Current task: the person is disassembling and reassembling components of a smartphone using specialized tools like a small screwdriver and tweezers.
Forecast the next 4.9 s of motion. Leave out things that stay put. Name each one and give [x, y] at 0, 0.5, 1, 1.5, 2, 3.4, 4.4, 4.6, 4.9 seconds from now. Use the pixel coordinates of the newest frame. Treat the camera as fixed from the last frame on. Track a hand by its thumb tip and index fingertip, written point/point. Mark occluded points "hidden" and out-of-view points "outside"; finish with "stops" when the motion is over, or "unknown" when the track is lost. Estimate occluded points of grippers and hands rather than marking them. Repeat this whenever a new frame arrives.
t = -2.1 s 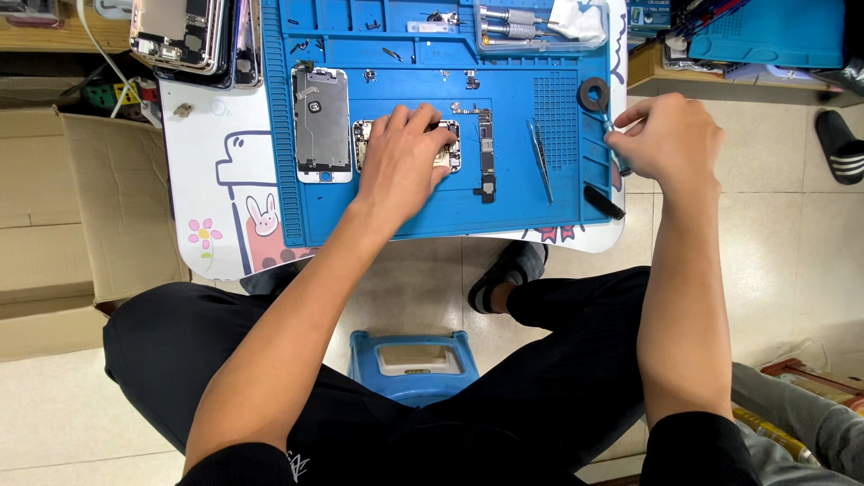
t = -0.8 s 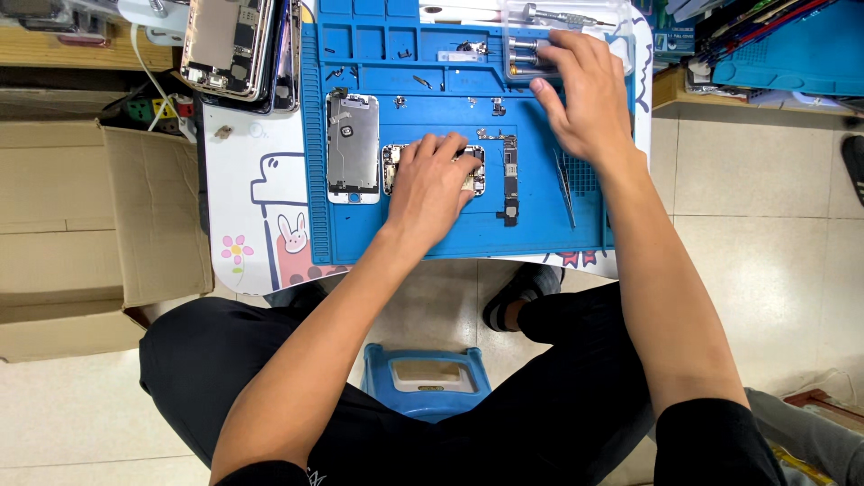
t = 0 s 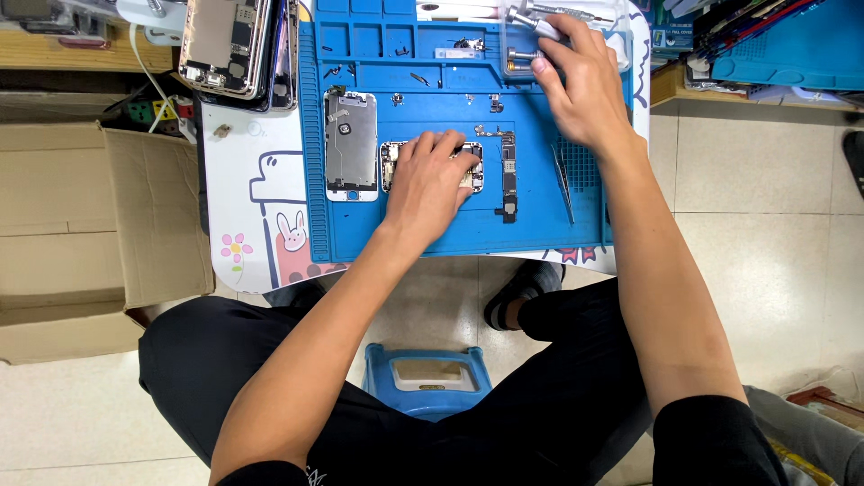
silver precision screwdriver: [543, 28] [586, 48] [584, 129] [516, 148] [508, 144] [503, 146] [503, 149] stops
right hand: [538, 62]/[537, 40] [583, 76]/[617, 32] [570, 133]/[609, 88] [502, 152]/[540, 132] [494, 150]/[519, 130] [491, 149]/[501, 142] [487, 149]/[503, 132] [504, 158]/[497, 135] [498, 152]/[495, 127]

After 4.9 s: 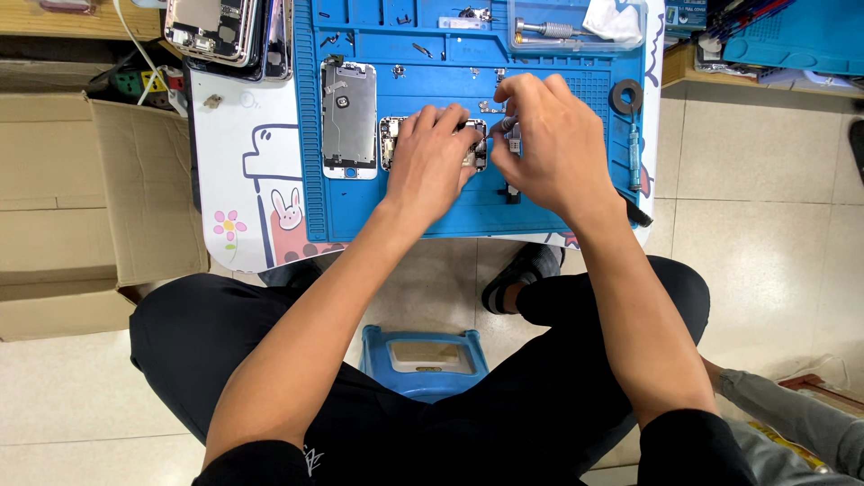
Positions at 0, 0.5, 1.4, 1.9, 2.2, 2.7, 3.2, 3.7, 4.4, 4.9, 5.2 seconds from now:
silver precision screwdriver: [504, 127] [532, 113] [540, 116] [515, 133] [514, 149] [511, 167] [511, 169] [511, 173] [515, 187] stops
metal tweezers: [588, 171] [588, 171] [588, 171] [588, 171] [588, 171] [581, 158] [599, 149] [628, 124] [578, 158] [570, 155] [570, 154]
left hand: [472, 172]/[474, 137] [471, 173]/[477, 136] [512, 134]/[508, 97] [506, 125]/[507, 100] [500, 135]/[503, 111] [497, 146]/[496, 123] [495, 149]/[494, 123] [498, 152]/[499, 127] [508, 165]/[513, 140] stops
right hand: [504, 129]/[502, 101] [512, 118]/[530, 92] [552, 98]/[549, 117] [536, 121]/[528, 139] [578, 107]/[563, 122] [568, 167]/[581, 156] [584, 153]/[593, 123] [590, 106]/[583, 104] [528, 146]/[523, 141] stops

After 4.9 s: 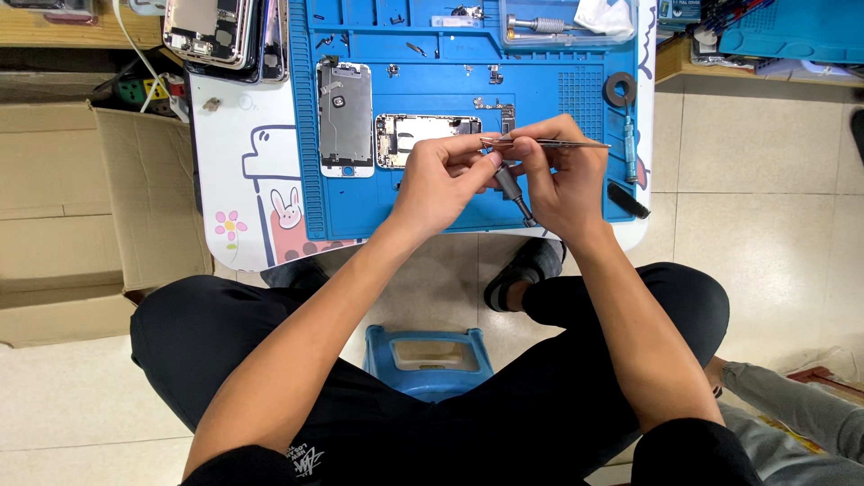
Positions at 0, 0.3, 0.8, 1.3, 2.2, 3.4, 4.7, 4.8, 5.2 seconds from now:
silver precision screwdriver: [508, 182] [508, 183] [506, 184] [467, 126] [458, 122] [464, 130] [464, 129] [465, 130] [475, 115]
metal tweezers: [551, 142] [551, 142] [549, 142] [599, 154] [503, 209] [504, 205] [538, 194] [577, 174] [572, 147]
left hand: [499, 161]/[504, 137] [499, 162]/[503, 138] [500, 163]/[505, 138] [450, 100]/[451, 76] [441, 93]/[445, 74] [451, 100]/[454, 84] stops
right hand: [518, 137]/[512, 135] [518, 138]/[511, 135] [517, 136]/[511, 135] [576, 147]/[565, 146] [481, 206]/[478, 205] [483, 201]/[478, 203] [522, 183]/[508, 205] [564, 163]/[537, 178] [524, 139]/[528, 121]

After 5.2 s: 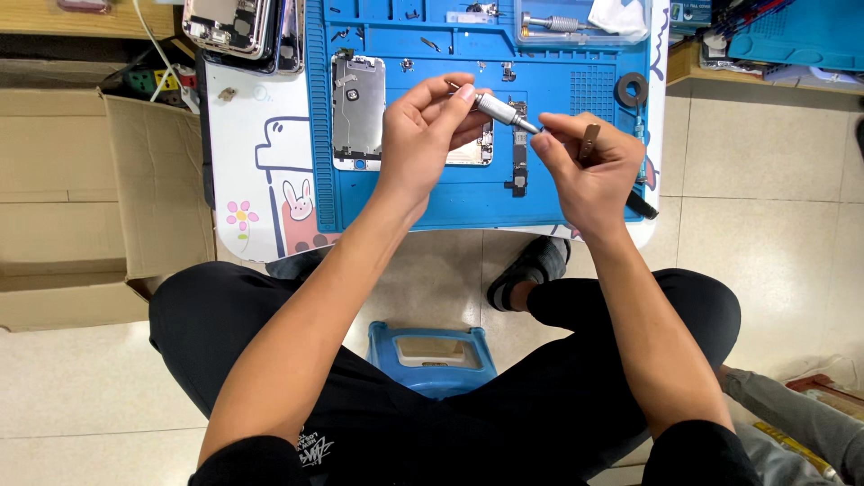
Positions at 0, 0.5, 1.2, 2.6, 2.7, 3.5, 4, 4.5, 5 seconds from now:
silver precision screwdriver: [495, 108] [527, 89] outside outside outside outside hidden hidden hidden
metal tweezers: [587, 143] hidden outside [643, 46] [627, 85] [569, 74] [571, 74] [584, 73] [584, 73]
left hand: [469, 92]/[476, 83] [490, 108]/[508, 114] [484, 104]/[485, 116] [491, 115]/[497, 119] [489, 114]/[497, 118] [481, 121]/[485, 120] [487, 131]/[484, 131] [487, 139]/[485, 130] [473, 168]/[467, 155]
right hand: [539, 135]/[544, 118] [549, 90]/[546, 79] [558, 0]/outside [669, 44]/[652, 44] [650, 65]/[639, 60] [568, 99]/[568, 87] [563, 103]/[561, 87] [580, 89]/[582, 86] [622, 140]/[651, 136]

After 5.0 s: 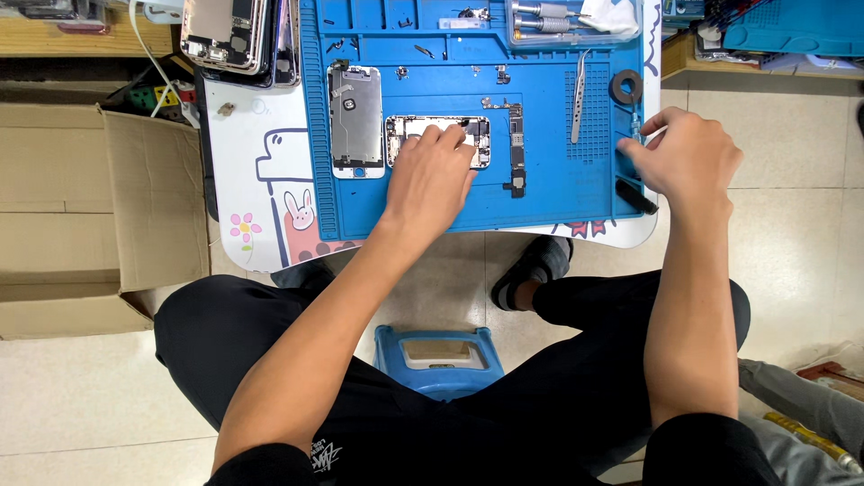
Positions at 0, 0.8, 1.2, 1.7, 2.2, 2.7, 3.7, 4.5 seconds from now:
blue-handled screwdriver: [636, 135] [648, 129] [631, 88] [519, 106] [512, 109] [512, 110] [487, 122] hidden
left hand: [472, 172]/[465, 159] [465, 179]/[466, 155] [473, 183]/[472, 147] [478, 191]/[478, 141] [484, 194]/[479, 142] [482, 193]/[479, 141] [480, 192]/[474, 144] [475, 191]/[471, 150]
right hand: [619, 138]/[648, 132] [643, 132]/[651, 129] [612, 86]/[607, 82] [503, 108]/[517, 111] [495, 114]/[507, 112] [495, 116]/[506, 112] [488, 104]/[493, 103] [487, 113]/[491, 102]

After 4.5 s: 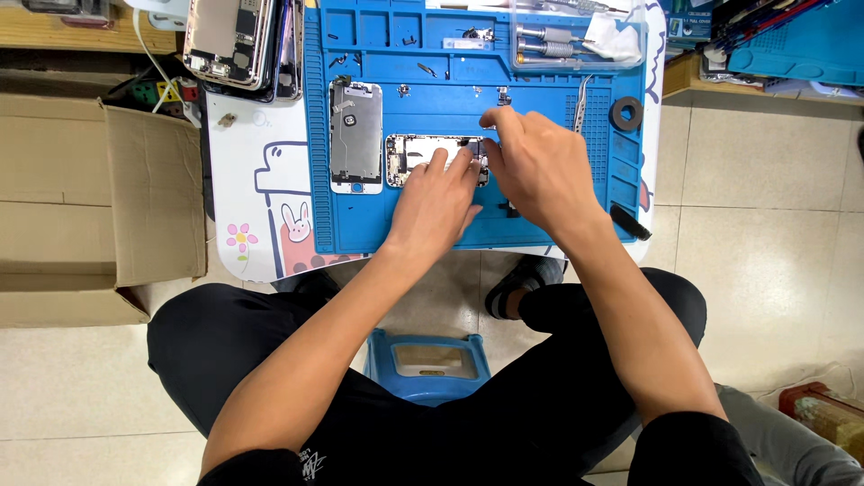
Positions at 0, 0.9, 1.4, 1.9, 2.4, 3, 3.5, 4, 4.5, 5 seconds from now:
blue-handled screwdriver: hidden [493, 149] [501, 148] [506, 147] [507, 146] [507, 148] [512, 141] [509, 148] [511, 148] [551, 166]
left hand: [473, 209]/[471, 169] [473, 215]/[470, 171] [473, 212]/[471, 170] [472, 214]/[470, 171] [472, 213]/[471, 170] [475, 213]/[469, 164] [475, 212]/[470, 163] [475, 212]/[469, 166] [474, 212]/[468, 166] [439, 186]/[464, 175]
right hand: [488, 137]/[492, 127] [498, 140]/[498, 130] [497, 142]/[494, 127] [494, 141]/[497, 130] [497, 146]/[494, 124] [499, 146]/[499, 129] [494, 143]/[506, 128] [499, 150]/[496, 131] [502, 153]/[497, 135] [525, 163]/[536, 159]

